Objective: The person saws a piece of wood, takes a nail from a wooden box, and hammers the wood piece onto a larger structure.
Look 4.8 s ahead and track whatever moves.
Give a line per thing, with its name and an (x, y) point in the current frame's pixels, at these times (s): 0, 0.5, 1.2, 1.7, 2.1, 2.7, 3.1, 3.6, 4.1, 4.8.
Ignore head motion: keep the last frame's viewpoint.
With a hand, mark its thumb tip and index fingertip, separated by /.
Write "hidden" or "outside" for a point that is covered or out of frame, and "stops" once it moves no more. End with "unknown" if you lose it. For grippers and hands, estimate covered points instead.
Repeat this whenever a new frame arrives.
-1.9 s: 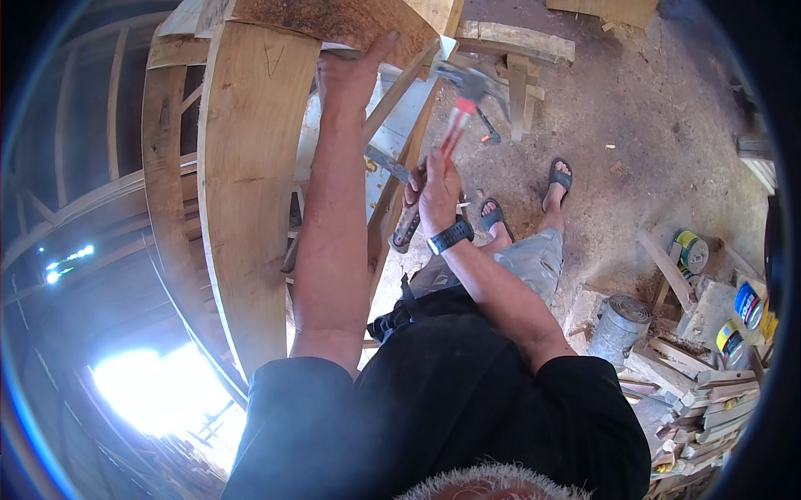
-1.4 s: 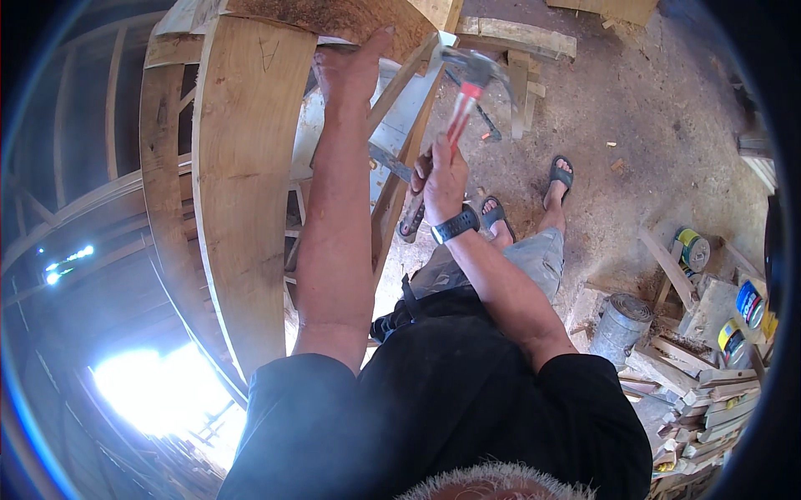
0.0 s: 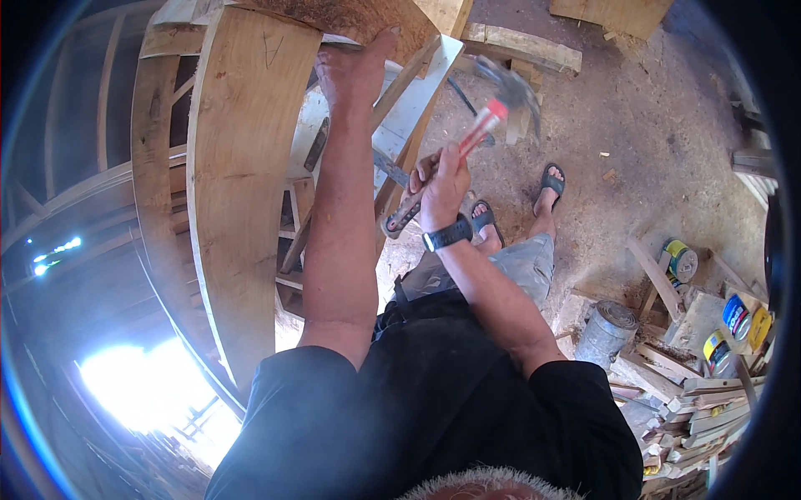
claw hammer with red handle: (467, 145) (435, 134) (445, 131) (440, 135) (441, 137) (597, 146) (620, 106) (585, 92) (597, 100) (526, 23)
thin wooden strip: (386, 104) (386, 104) (386, 104) (386, 104) (386, 104) (386, 104) (350, 156) (327, 139) (303, 146) (315, 132)
left hand: (392, 35)/(346, 25) (392, 38)/(343, 22) (403, 35)/(364, 31) (399, 29)/(362, 19) (384, 30)/(342, 28) (423, 58)/(365, 50) (342, 178)/(336, 170) (300, 165)/(327, 172) (271, 201)/(247, 228) (243, 212)/(208, 206)
right hand: (448, 141)/(432, 161) (424, 137)/(415, 159) (432, 140)/(422, 162) (425, 144)/(419, 167) (430, 142)/(420, 165) (574, 147)/(586, 161) (601, 112)/(613, 124) (572, 110)/(586, 120) (587, 120)/(600, 129) (514, 40)/(524, 39)

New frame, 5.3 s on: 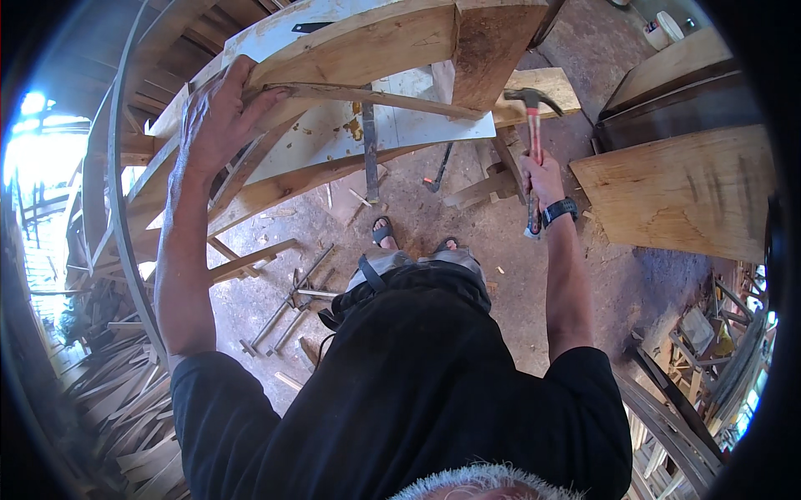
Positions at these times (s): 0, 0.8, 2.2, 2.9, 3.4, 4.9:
claw hammer with red handle: (536, 150) (522, 156) (520, 157) (519, 157) (514, 156) (532, 121)
right hand: (521, 157)/(528, 159) (508, 163)/(515, 163) (509, 164)/(514, 166) (505, 165)/(513, 165) (502, 164)/(509, 167) (530, 158)/(546, 143)

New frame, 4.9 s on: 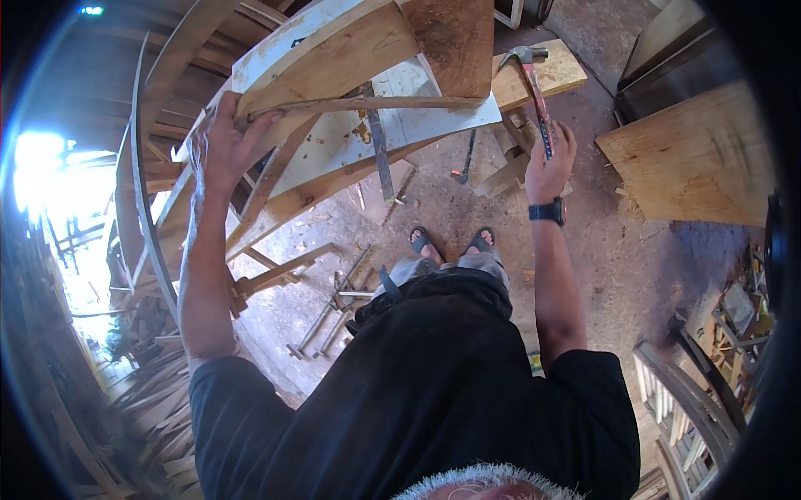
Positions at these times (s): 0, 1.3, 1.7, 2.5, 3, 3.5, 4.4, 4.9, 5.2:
thin wooden strip: (373, 102) (368, 96) (366, 88) stops
left hand: (274, 114)/(245, 104) (242, 111)/(213, 98) (229, 104)/(192, 89) (231, 104)/(197, 86) (229, 102)/(190, 87) (233, 104)/(202, 87) (234, 105)/(205, 87) (232, 103)/(202, 87) (227, 103)/(196, 85)
right hand: (540, 139)/(555, 121) (536, 310)/(540, 299) (534, 310)/(539, 290) (533, 306)/(537, 284) unknown

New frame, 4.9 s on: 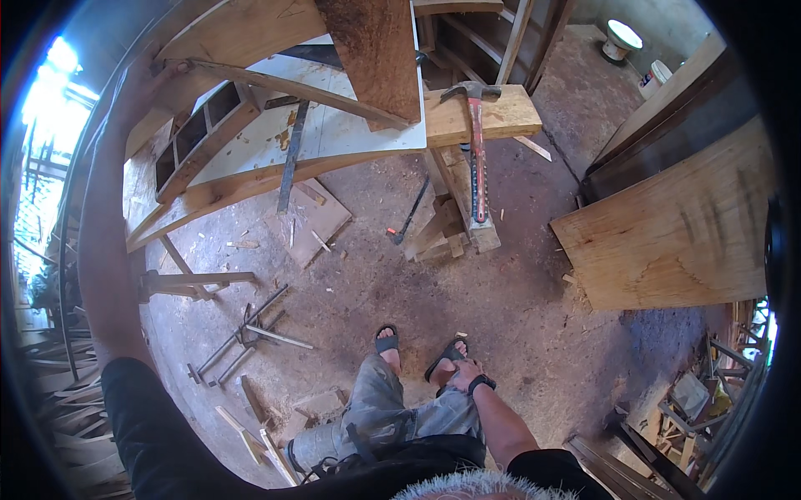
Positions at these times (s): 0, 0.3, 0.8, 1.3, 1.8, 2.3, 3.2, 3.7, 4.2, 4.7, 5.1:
thin wooden strip: (303, 91) (302, 90) (302, 91) (302, 92) (301, 93) (302, 91) (293, 88) (273, 85) (259, 83) (266, 83) (261, 78)
left hand: (178, 65)/(168, 46) (176, 64)/(166, 42) (179, 66)/(168, 47) (182, 65)/(166, 46) (178, 66)/(160, 46) (181, 64)/(167, 42) (197, 62)/(178, 53) (199, 64)/(180, 54) (200, 64)/(182, 57) (191, 60)/(161, 47) (195, 182)/(200, 180)
right hand: (446, 386)/(453, 362) (447, 386)/(454, 363) (447, 384)/(455, 363) (447, 384)/(453, 362) (446, 385)/(452, 362) (447, 385)/(453, 364) (473, 257)/(472, 241) (226, 51)/(232, 17) (215, 56)/(243, 16) (230, 56)/(238, 17) (238, 54)/(249, 13)

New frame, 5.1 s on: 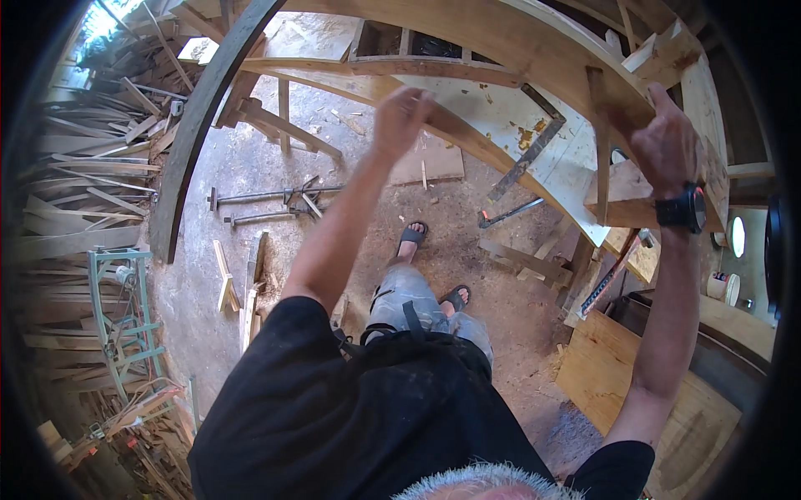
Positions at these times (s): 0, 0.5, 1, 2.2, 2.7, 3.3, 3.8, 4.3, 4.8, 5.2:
thin wooden strip: (601, 144) (609, 139) (603, 127) (607, 155) stops
left hand: (428, 97)/(430, 96) (394, 31)/(393, 22) (403, 24)/(397, 16) (556, 131)/(574, 131) (567, 130)/(582, 127) (563, 126)/(579, 125) (568, 128)/(584, 130) (578, 128)/(592, 135) (573, 121)/(591, 131) (574, 122)/(591, 134)
right hand: (609, 109)/(637, 85) (627, 128)/(654, 103) (607, 114)/(637, 98) (648, 128)/(650, 111) stops

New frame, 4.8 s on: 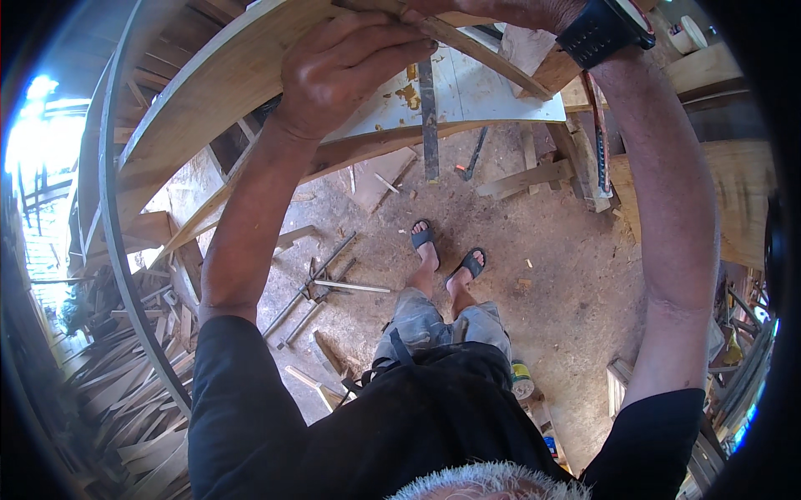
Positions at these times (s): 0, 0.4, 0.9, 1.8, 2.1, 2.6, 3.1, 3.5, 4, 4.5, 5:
claw hammer with red handle: (598, 132) (598, 132) (598, 132) (598, 132) (598, 132) (605, 111) (514, 197) (431, 148) (440, 151) (436, 139) (437, 121)
left hand: (404, 55)/(426, 45) (407, 54)/(432, 46) (402, 55)/(425, 46) (403, 50)/(427, 24) (398, 45)/(419, 18) (388, 40)/(415, 11) (405, 38)/(428, 13) (403, 41)/(426, 9) (407, 39)/(428, 11) (417, 38)/(435, 11) (405, 46)/(425, 19)
right hand: outside outside outside outside (621, 106)/(632, 100) (589, 141)/(603, 132) (492, 197)/(481, 195) (406, 155)/(392, 167) (413, 153)/(400, 165) (404, 141)/(401, 158) (411, 133)/(402, 150)

